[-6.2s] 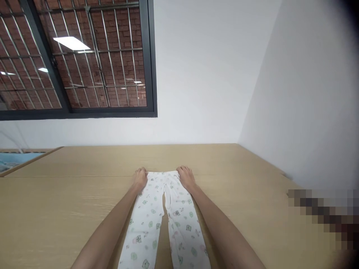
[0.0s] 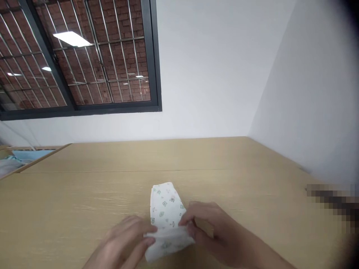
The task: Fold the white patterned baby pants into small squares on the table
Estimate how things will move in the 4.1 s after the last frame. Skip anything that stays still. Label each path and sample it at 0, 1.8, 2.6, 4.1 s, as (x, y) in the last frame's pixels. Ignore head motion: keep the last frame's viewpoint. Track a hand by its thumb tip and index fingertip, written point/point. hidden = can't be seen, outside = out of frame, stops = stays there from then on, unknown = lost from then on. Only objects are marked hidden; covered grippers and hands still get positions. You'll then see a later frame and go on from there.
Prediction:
white patterned baby pants: (167, 223) (168, 216) (167, 213) (166, 192)
left hand: (150, 239)/(156, 233) (177, 255)/(172, 235) (152, 237)/(160, 232) (152, 191)/(153, 186)
right hand: (190, 227)/(182, 231) (160, 207)/(150, 195) (169, 201)/(164, 187) (173, 181)/(173, 181)

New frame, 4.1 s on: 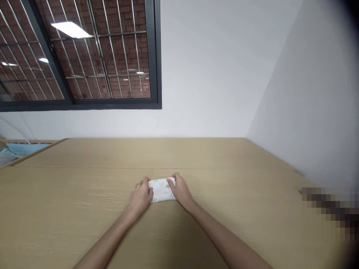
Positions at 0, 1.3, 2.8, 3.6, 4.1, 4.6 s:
left hand: (149, 188)/(150, 183) (156, 193)/(148, 178) (155, 198)/(153, 191) (174, 224)/(175, 205) (171, 221)/(171, 198) (151, 188)/(149, 194)
right hand: (170, 180)/(170, 179) (165, 191)/(167, 176) (167, 172)/(169, 169) (157, 205)/(147, 197) (164, 185)/(159, 175) (169, 179)/(166, 171)

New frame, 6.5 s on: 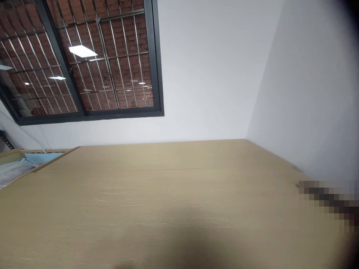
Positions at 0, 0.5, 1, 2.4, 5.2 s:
white patterned baby pants: hidden hidden (150, 241) (174, 197) (161, 201)

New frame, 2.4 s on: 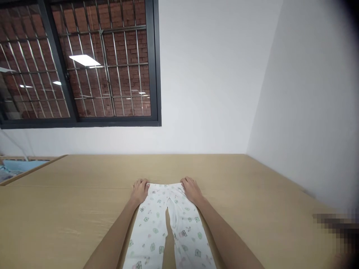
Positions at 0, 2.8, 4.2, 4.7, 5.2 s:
white patterned baby pants: (167, 224) (150, 231) (147, 239) (157, 238) (154, 232)
right hand: (185, 183)/(181, 184) (150, 177)/(150, 175) (148, 191)/(148, 182) (155, 195)/(150, 186) outside

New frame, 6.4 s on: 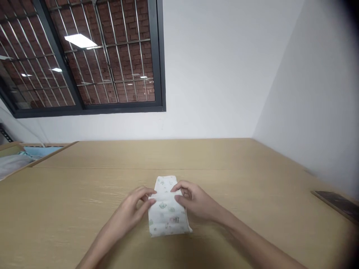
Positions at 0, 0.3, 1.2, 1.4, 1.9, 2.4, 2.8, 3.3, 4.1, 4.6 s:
white patterned baby pants: (168, 208) (169, 200) (168, 196) (167, 195) (169, 204) (168, 201) (166, 201) (172, 198) (173, 186) (172, 183)
left hand: (154, 199)/(156, 196) (159, 178)/(160, 182) (182, 246)/(176, 223) (182, 246)/(173, 221) (182, 246)/(176, 216) (165, 230)/(169, 214) (154, 223)/(160, 222) (156, 208)/(160, 211) (160, 182)/(158, 184) (168, 186)/(167, 175)
right hand: (177, 197)/(172, 194) (176, 177)/(174, 176) (156, 233)/(143, 218) (158, 219)/(148, 207) unknown

